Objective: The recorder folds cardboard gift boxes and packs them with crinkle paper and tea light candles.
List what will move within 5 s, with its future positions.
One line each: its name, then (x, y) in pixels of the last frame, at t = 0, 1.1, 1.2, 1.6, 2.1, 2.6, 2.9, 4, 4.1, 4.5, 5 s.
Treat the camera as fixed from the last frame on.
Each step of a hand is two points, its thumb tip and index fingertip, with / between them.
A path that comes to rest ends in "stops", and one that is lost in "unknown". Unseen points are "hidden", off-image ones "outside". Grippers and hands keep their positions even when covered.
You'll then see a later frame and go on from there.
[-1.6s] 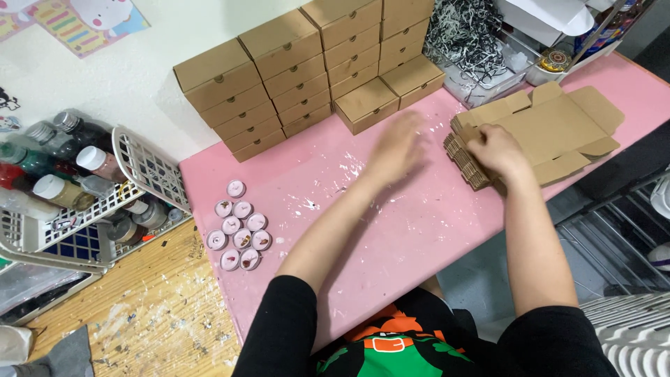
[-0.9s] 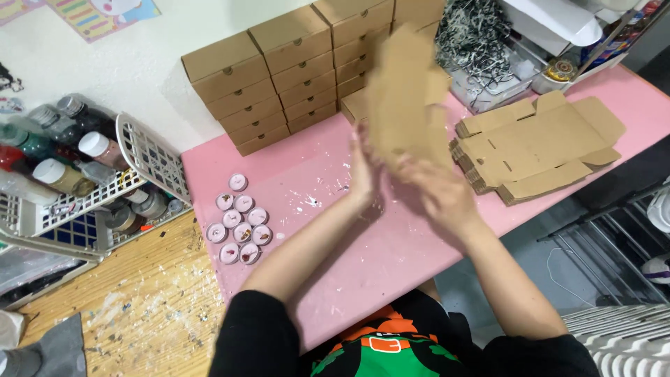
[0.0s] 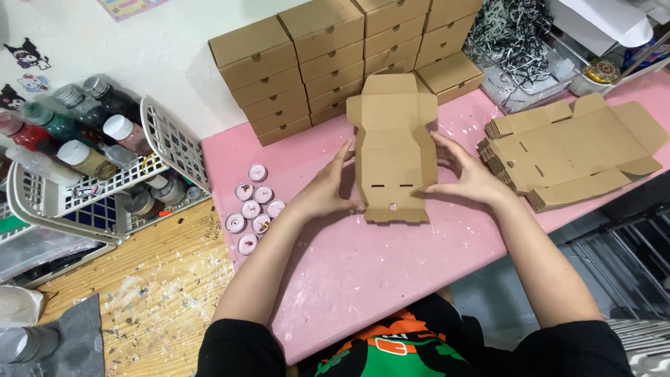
brown cardboard folding box: (394, 157) (389, 172) (390, 172) (389, 165) (389, 161) (387, 160) (391, 162) (400, 153) stops
clump of black and white crinkle paper: hidden hidden hidden hidden hidden hidden hidden (527, 63) (538, 59) (536, 55) (469, 58)
left hand: (362, 212)/(349, 137) (371, 243)/(369, 160) (369, 240)/(369, 160) (374, 213)/(370, 160) (375, 211)/(374, 192) (374, 214)/(368, 205) (376, 214)/(371, 180) (508, 94)/(513, 59) (525, 90)/(534, 32) (520, 65)/(523, 45) (459, 71)/(471, 69)
right hand: (429, 195)/(429, 137) (412, 204)/(411, 159) (414, 203)/(412, 157) (426, 182)/(414, 157) (413, 210)/(409, 189) (410, 210)/(410, 203) (409, 213)/(410, 195) (538, 70)/(542, 63) (542, 69)/(546, 62) (534, 86)/(540, 46) (522, 84)/(523, 68)

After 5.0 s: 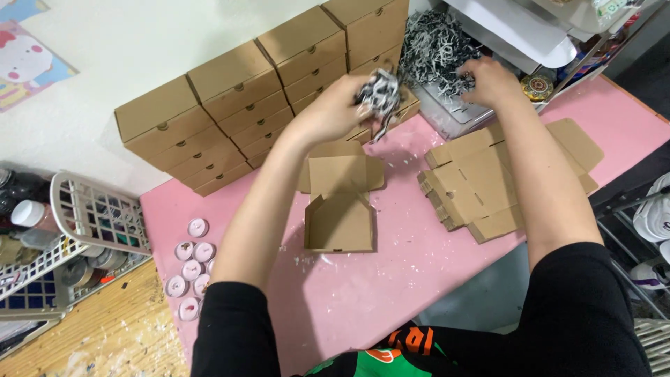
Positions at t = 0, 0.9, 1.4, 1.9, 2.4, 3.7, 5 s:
clump of black and white crinkle paper: (380, 96) (336, 223) (339, 202) (341, 221) (350, 219) (343, 228) (320, 256)
small clear plastic bag: hidden hidden hidden hidden hidden (464, 88) (314, 176)
left hand: (377, 106)/(389, 104) (336, 250)/(347, 217) (347, 216)/(339, 199) (350, 206)/(343, 204) (350, 253)/(348, 225) (355, 249)/(351, 208) (295, 183)/(296, 177)
right hand: (461, 97)/(460, 81) (445, 87)/(447, 71) (458, 80)/(460, 73) (466, 77)/(467, 74) (447, 105)/(450, 90) (459, 77)/(471, 80) (397, 165)/(395, 152)

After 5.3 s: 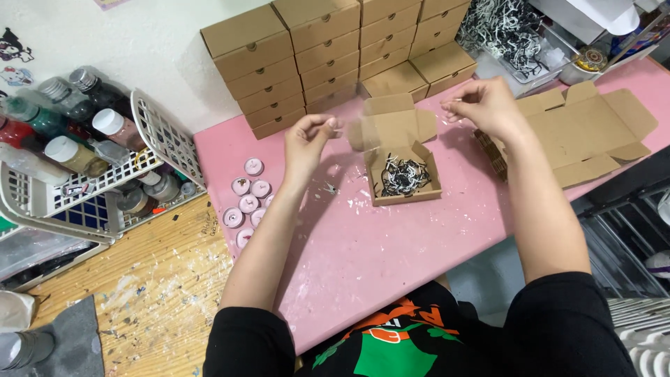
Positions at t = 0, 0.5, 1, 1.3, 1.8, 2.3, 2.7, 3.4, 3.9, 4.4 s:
small clear plastic bag: (351, 117) (347, 116) (366, 141) (363, 143) (362, 163) (359, 159) (367, 166) (362, 163) (348, 136) (317, 114)
left hand: (332, 122)/(334, 118) (333, 124)/(333, 124) (356, 144)/(348, 143) (358, 146)/(347, 139) (362, 158)/(356, 146) (357, 152)/(350, 139) (366, 158)/(361, 121) (346, 146)/(343, 142) (335, 115)/(326, 115) (305, 111)/(295, 109)
right hand: (448, 106)/(446, 105) (408, 161)/(404, 145) (379, 137)/(379, 105) (378, 145)/(376, 120) (380, 157)/(384, 146) (382, 144)/(380, 126) (383, 159)/(383, 155) (384, 185)/(381, 178) (373, 185)/(372, 177) (338, 220)/(342, 199)

